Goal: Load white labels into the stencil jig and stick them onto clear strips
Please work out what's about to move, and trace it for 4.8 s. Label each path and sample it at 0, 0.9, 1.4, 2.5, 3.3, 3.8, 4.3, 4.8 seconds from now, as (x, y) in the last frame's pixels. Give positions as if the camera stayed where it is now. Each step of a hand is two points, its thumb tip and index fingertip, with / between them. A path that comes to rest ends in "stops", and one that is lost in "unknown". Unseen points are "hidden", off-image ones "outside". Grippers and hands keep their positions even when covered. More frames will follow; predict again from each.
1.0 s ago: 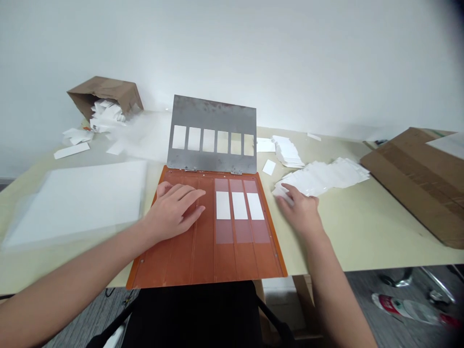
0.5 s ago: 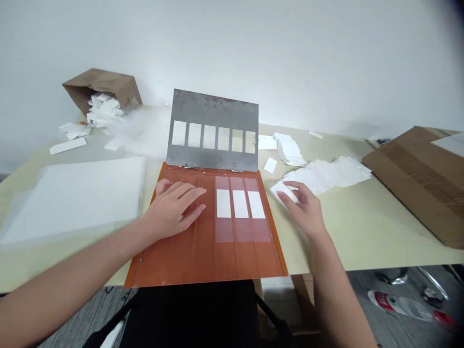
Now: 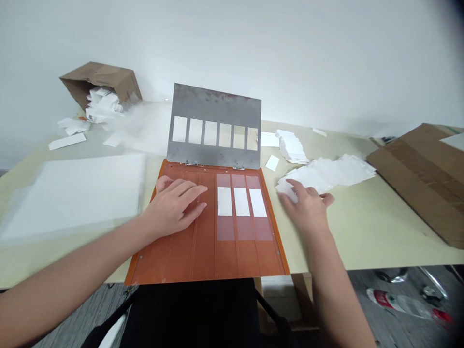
left hand: (200, 201)/(204, 193) (200, 200)/(204, 194) (200, 201)/(205, 194) (200, 200)/(204, 194) (208, 199)/(213, 194) (212, 203)/(216, 201) (238, 276)/(244, 237) (236, 275)/(242, 237)
right hand: (285, 193)/(288, 183) (286, 190)/(287, 182) (289, 191)/(292, 181) (288, 191)/(291, 182) (293, 190)/(291, 183) (262, 198)/(257, 190) (243, 214)/(239, 190) (244, 213)/(241, 188)

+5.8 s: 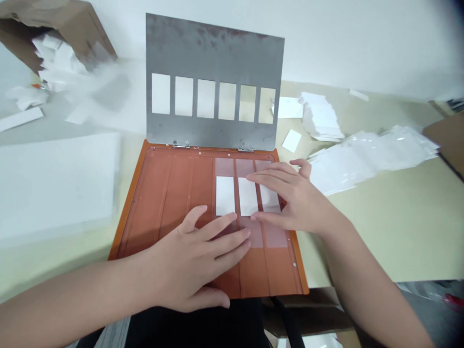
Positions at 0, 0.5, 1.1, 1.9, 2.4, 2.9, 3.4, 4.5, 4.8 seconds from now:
left hand: (236, 301)/(246, 247) (231, 264)/(236, 246) (219, 240)/(202, 228) (217, 241)/(199, 231) (217, 214)/(202, 214) (215, 197)/(202, 203) (227, 246)/(228, 225) (232, 262)/(231, 220) (236, 263)/(232, 219)
right hand: (251, 211)/(247, 183) (253, 212)/(248, 184) (227, 217)/(223, 188) (229, 212)/(226, 193) (228, 218)/(225, 195) (228, 210)/(227, 197) (229, 200)/(228, 199) (234, 188)/(231, 195) (233, 187)/(229, 192)

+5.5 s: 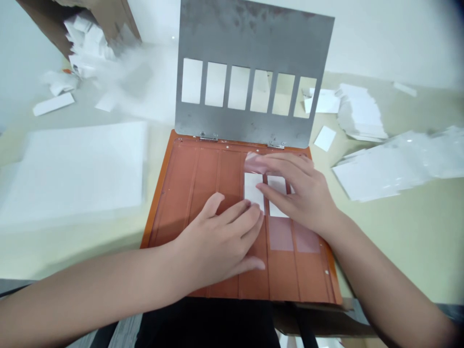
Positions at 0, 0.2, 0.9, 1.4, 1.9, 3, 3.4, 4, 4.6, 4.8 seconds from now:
white label on clear strip: (254, 192) (254, 192) (253, 192) (253, 193) (253, 192) (253, 192) (256, 195) (351, 178) hidden hidden
left hand: (268, 258)/(260, 215) (268, 257)/(259, 215) (267, 256)/(261, 213) (268, 259)/(260, 215) (265, 259)/(258, 215) (258, 255)/(256, 214) (262, 252)/(256, 219) (258, 218)/(255, 215) (274, 245)/(271, 240) (273, 256)/(275, 246)
right hand: (263, 181)/(254, 165) (264, 181)/(257, 178) (263, 190)/(255, 194) (264, 191)/(254, 194) (272, 197)/(246, 203) (256, 184)/(256, 177) (256, 187)/(258, 181) (354, 166)/(350, 158) (280, 211)/(280, 189) (283, 212)/(282, 188)

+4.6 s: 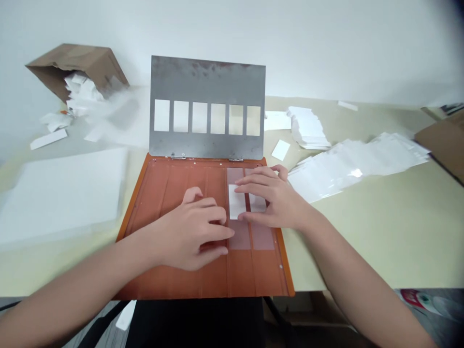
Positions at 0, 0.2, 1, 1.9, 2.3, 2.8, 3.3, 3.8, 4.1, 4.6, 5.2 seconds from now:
left hand: (226, 245)/(228, 241) (226, 255)/(231, 246) (229, 243)/(233, 222) (232, 240)/(237, 215) (233, 246)/(236, 219) (237, 257)/(236, 219) (241, 264)/(237, 223) (240, 266)/(239, 225) (239, 262)/(240, 224) stops
right hand: (237, 215)/(238, 196) (240, 216)/(239, 196) (241, 204)/(240, 202) (242, 200)/(241, 201) (241, 201)/(241, 201) (242, 195)/(245, 202) (243, 193)/(247, 200) (244, 192)/(244, 193) (243, 194)/(236, 176) (245, 188)/(235, 182) (244, 196)/(239, 206)

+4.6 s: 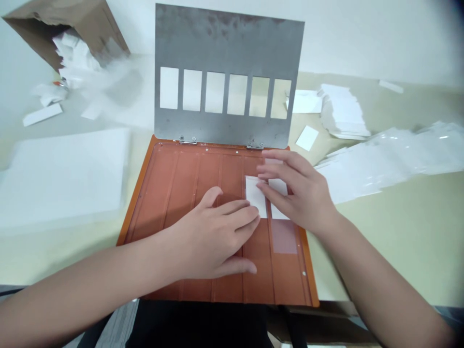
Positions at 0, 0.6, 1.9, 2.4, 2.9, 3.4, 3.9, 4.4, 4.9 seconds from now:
white label on clear strip: (256, 196) (255, 197) (255, 197) (256, 198) (255, 198) (255, 197) (278, 186) (337, 182) hidden
left hand: (257, 266)/(256, 221) (257, 264)/(254, 224) (255, 264)/(253, 224) (255, 270)/(251, 222) (255, 268)/(252, 222) (253, 260)/(249, 221) (257, 255)/(255, 226) (256, 249)/(253, 227) (261, 269)/(276, 237)
right hand: (268, 181)/(257, 175) (266, 191)/(257, 201) (272, 197)/(255, 209) (276, 193)/(253, 207) (290, 187)/(269, 204) (264, 182)/(262, 184) (285, 170)/(285, 169) (310, 168)/(305, 163) (280, 219)/(273, 178)

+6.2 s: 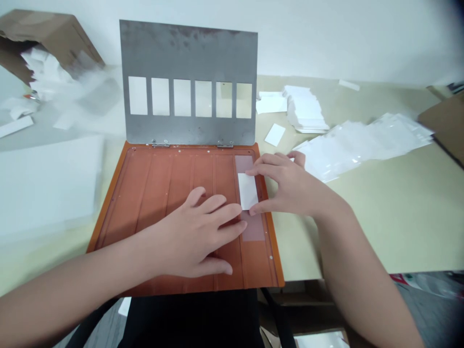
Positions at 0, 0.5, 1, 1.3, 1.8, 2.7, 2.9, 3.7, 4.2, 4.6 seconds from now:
left hand: (232, 265)/(239, 226) (232, 265)/(242, 226) (232, 265)/(241, 226) (231, 263)/(239, 227) (235, 259)/(241, 222) (241, 236)/(238, 195) (243, 234)/(240, 188) (244, 252)/(245, 210) (241, 259)/(248, 233) (239, 266)/(247, 239)
right hand: (244, 205)/(248, 179) (244, 204)/(249, 179) (246, 205)/(248, 181) (250, 197)/(249, 181) (249, 198)/(247, 182) (249, 209)/(247, 182) (249, 206)/(248, 183) (252, 190)/(247, 182) (252, 185)/(247, 180) (248, 207)/(247, 179)

